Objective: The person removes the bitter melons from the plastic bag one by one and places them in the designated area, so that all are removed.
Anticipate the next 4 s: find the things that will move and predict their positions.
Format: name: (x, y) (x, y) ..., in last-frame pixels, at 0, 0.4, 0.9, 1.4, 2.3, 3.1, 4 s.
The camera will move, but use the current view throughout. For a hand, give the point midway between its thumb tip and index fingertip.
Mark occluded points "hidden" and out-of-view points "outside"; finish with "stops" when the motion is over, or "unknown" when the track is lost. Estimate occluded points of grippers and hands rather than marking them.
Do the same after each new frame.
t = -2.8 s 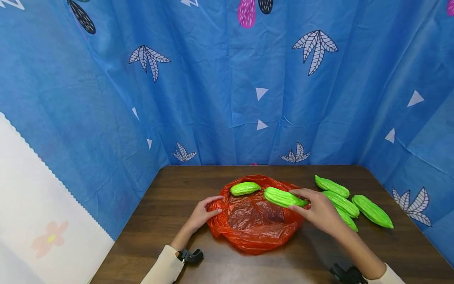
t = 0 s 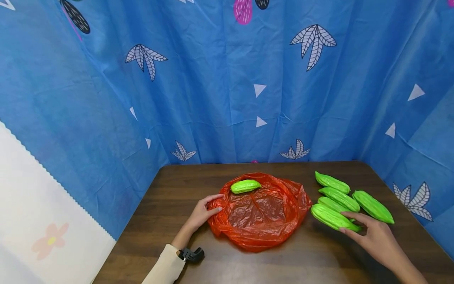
green bitter melon: (332, 219) (335, 221) (337, 224) (337, 225) (340, 227) (339, 228) (345, 232)
right hand: (343, 225) (346, 227) (348, 229) (347, 230) (351, 231) (350, 226) (319, 214)

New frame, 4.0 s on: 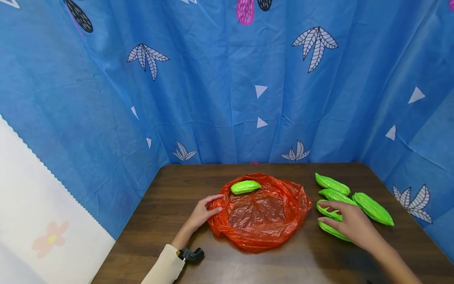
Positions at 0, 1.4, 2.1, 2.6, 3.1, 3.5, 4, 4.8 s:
right hand: (319, 215) (272, 195) (255, 190) (250, 185) (247, 185) stops

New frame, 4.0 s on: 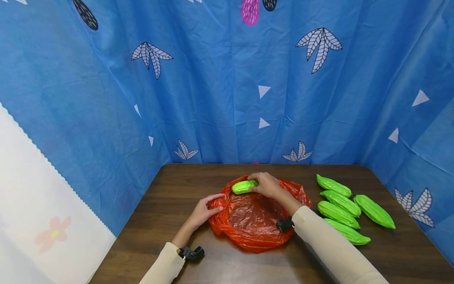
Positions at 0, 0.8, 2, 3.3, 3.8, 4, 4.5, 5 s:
green bitter melon: (245, 187) (245, 188) (248, 187) (260, 187) (264, 190) (266, 191) (271, 194) (283, 196)
right hand: (248, 186) (248, 187) (251, 189) (264, 191) (268, 193) (270, 194) (276, 198) (288, 201)

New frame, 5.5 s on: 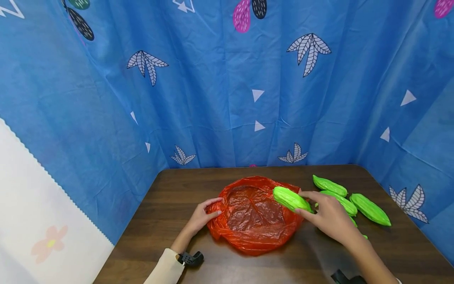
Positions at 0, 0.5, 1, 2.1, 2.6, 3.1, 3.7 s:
green bitter melon: (292, 200) (307, 204) (325, 209) (366, 226) (377, 234) stops
right hand: (297, 205) (312, 210) (332, 215) (380, 230) (393, 239) (394, 243) (391, 242)

